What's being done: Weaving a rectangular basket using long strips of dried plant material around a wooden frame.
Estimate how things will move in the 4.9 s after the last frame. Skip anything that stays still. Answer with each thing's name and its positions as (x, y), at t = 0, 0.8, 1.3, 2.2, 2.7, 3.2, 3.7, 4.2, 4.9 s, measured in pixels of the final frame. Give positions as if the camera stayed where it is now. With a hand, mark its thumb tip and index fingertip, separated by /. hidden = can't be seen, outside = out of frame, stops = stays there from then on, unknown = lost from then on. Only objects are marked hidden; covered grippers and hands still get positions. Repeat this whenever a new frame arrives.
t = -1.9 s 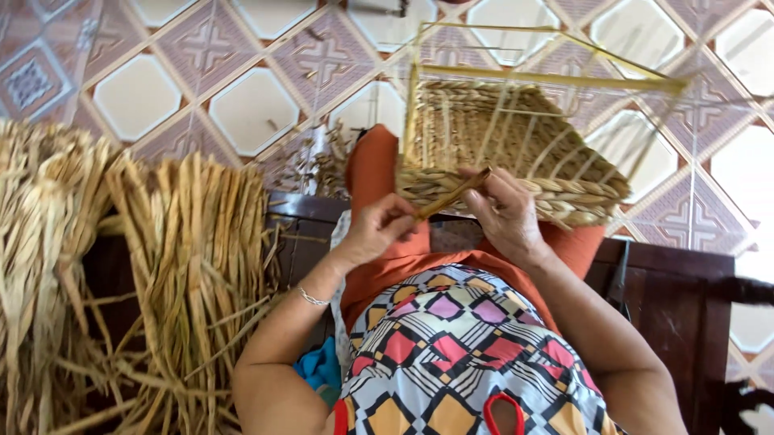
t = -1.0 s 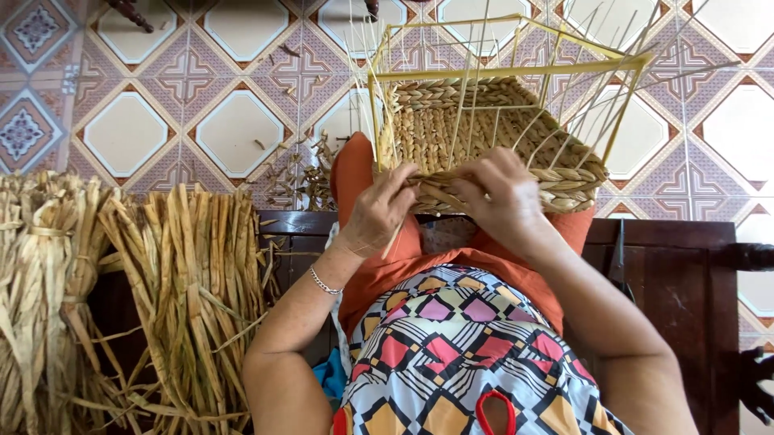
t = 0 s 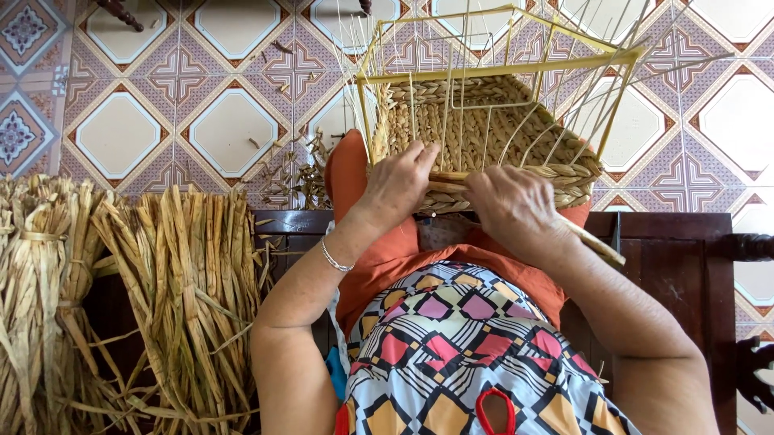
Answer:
rectangular woven basket with frame: (481, 128) (473, 131) (479, 128) (476, 131) (472, 131) (469, 131) (469, 133) (472, 131) (463, 137)
long olive-tan dried plant strip: (540, 252) (505, 267) (503, 259) (632, 244) (669, 164) (557, 235) (589, 227) (599, 237) (516, 252)
left hand: (419, 162)/(433, 149) (447, 194)/(434, 185) (432, 187)/(430, 182) (443, 172)/(452, 167) (463, 202)/(445, 193) (447, 183)/(458, 155) (446, 174)/(443, 176) (454, 169)/(456, 150) (454, 163)/(451, 160)
right hand: (470, 191)/(480, 187) (477, 172)/(479, 183) (462, 181)/(489, 176) (503, 211)/(511, 197) (514, 171)/(528, 174) (517, 169)/(524, 182) (477, 187)/(498, 184) (489, 209)/(496, 194) (479, 162)/(480, 134)

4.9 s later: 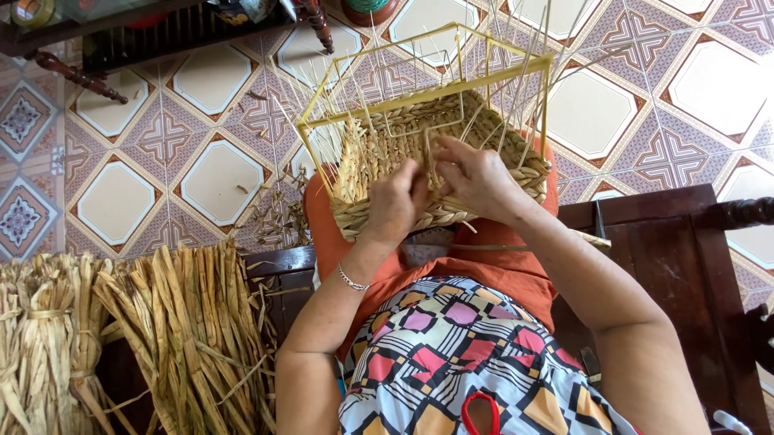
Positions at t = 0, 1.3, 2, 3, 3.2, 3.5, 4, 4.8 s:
long olive-tan dried plant strip: (496, 248) (492, 251) (492, 251) (492, 251) (492, 251) (492, 251) (492, 251) (491, 284)
long golden dried plant strip: hidden hidden hidden (210, 286) (203, 263) (365, 248) (516, 235) (609, 218)
left hand: (422, 172)/(419, 170) (393, 177)/(391, 163) (334, 211)/(320, 191) (219, 307)/(211, 307) (224, 272)/(215, 274) (356, 256)/(360, 250) (414, 233)/(416, 226) (425, 216)/(424, 207)
right hand: (443, 167)/(440, 140) (479, 185)/(486, 180) (539, 176)/(540, 183) (531, 172)/(539, 163) (530, 176)/(540, 164) (524, 195)/(531, 184) (648, 150)/(613, 154) (439, 192)/(452, 187)

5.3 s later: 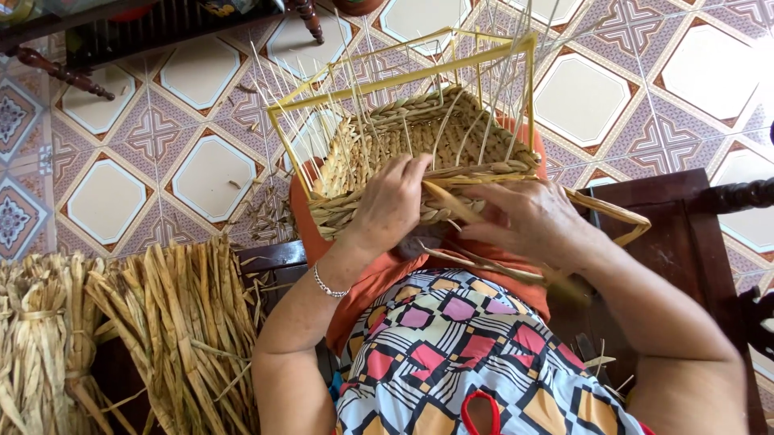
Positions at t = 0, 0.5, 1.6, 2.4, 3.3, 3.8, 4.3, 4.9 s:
long olive-tan dried plant strip: (508, 242) (584, 147) (598, 205) (587, 183) (561, 238) (545, 235) (511, 230) (493, 208)
long golden dried plant strip: (611, 210) (623, 217) (626, 266) (623, 237) (657, 183) (621, 204) (621, 195) (617, 209)
left hand: (416, 176)/(429, 159) (435, 195)/(434, 159) (434, 160)/(432, 154) (451, 162)/(443, 167) (457, 202)/(442, 194) (448, 187)/(449, 173) (433, 175)/(437, 168) (445, 160)/(455, 147)
right hand: (469, 214)/(472, 199) (469, 157)/(471, 153) (489, 191)/(510, 182) (512, 224)/(512, 184) (481, 166)/(483, 167) (476, 171)/(476, 164) (456, 177)/(484, 179) (503, 220)/(517, 201)

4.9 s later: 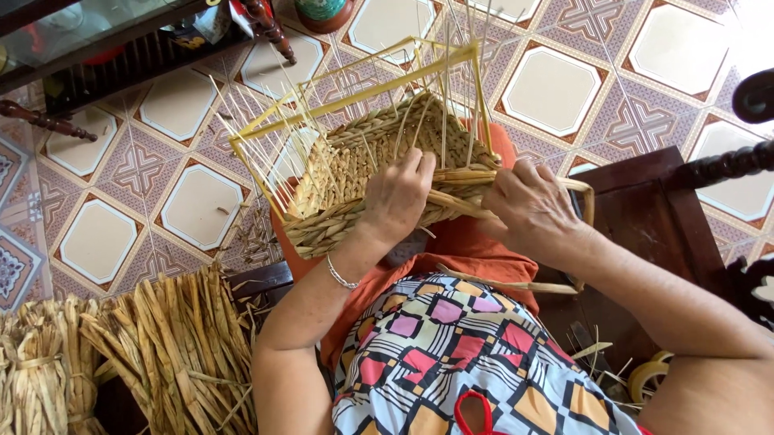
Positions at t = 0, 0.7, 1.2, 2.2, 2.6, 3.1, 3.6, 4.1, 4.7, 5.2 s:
long olive-tan dried plant strip: (472, 209) (459, 165) (586, 205) (621, 145) (547, 170) (497, 190) hidden hidden (413, 212) (505, 193)
long golden dried plant strip: (588, 199) (567, 249) (573, 211) (558, 209) (570, 263) (633, 117) (606, 133) (619, 136) (617, 146) (605, 270)
left hand: (420, 167)/(428, 153) (449, 206)/(446, 173) (440, 177)/(441, 162) (439, 161)/(445, 138) (464, 162)/(462, 164) (457, 192)/(463, 180) (468, 198)/(445, 196) (459, 180)/(458, 154) (446, 193)/(441, 197) (452, 163)/(442, 137)
right hand: (479, 220)/(491, 200) (477, 159)/(479, 148) (486, 155)/(503, 151) (533, 156)/(567, 148) (507, 208)/(518, 198) (484, 147)/(493, 140) (460, 154)/(476, 155) (488, 152)/(499, 149) (461, 168)/(493, 164) (510, 210)/(526, 179)

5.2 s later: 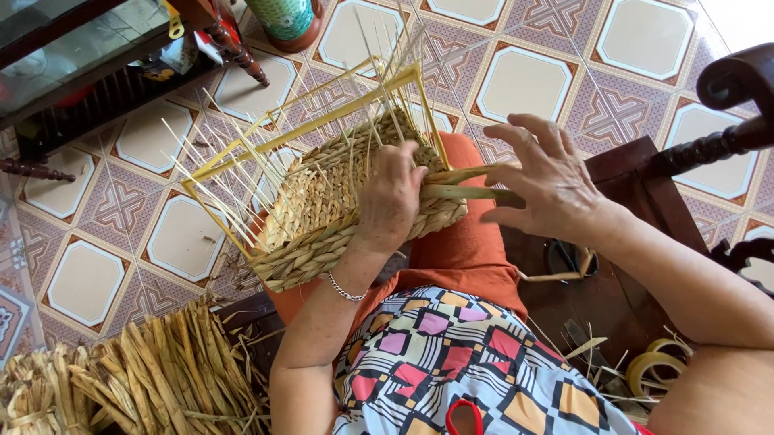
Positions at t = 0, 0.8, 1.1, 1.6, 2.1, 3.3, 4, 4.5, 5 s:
long olive-tan dried plant strip: (478, 193) (443, 55) (298, 88) (427, 107) (505, 92) (307, 271) (376, 309) (357, 300) (357, 300)
long golden dried plant strip: (583, 260) (563, 240) (546, 239) (473, 181) (516, 222) (502, 136) (425, 101) (410, 136) (315, 225)
left hand: (425, 168)/(411, 144) (433, 168)/(425, 152) (458, 168)/(436, 171) (448, 160)/(437, 166) (449, 161)/(434, 154) (417, 197)/(423, 180) (416, 188)/(418, 156) (423, 171)/(404, 131) (322, 261)/(318, 260)
right hand: (484, 210)/(496, 178) (447, 135)/(440, 127) (448, 121)/(433, 116) (499, 116)/(485, 134) (525, 118)/(513, 123) (463, 167)/(461, 153) (445, 157)/(434, 150) (439, 154)/(435, 153) (438, 146)/(436, 145)

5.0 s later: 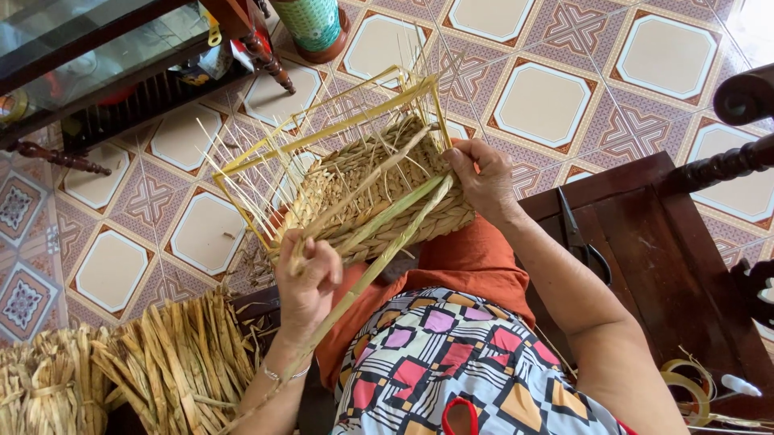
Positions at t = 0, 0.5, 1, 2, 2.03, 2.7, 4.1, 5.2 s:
rectangular woven basket with frame: (353, 175) (345, 174) (340, 186) (346, 184) stops
long olive-tan dried plant strip: (357, 290) (357, 290) (270, 192) (396, 224) (395, 224) (302, 202) (334, 283) (295, 220)
long golden dried plant strip: (327, 224) (299, 246) (258, 309) (296, 251) (297, 250) (266, 278) (249, 307) (282, 177)
left hand: (332, 259)/(328, 258) (241, 276)/(264, 273) (399, 194)/(403, 187) (360, 221)/(365, 215) (362, 227)/(367, 219) (343, 205)/(348, 200) (354, 246)/(348, 228) (358, 210)/(360, 212)
right hand: (450, 153)/(447, 153) (457, 182)/(437, 168) (442, 180)/(434, 164) (427, 172)/(432, 175) (427, 171)/(432, 173) (411, 194)/(406, 181) (400, 177)/(412, 171) (401, 183)/(400, 179)

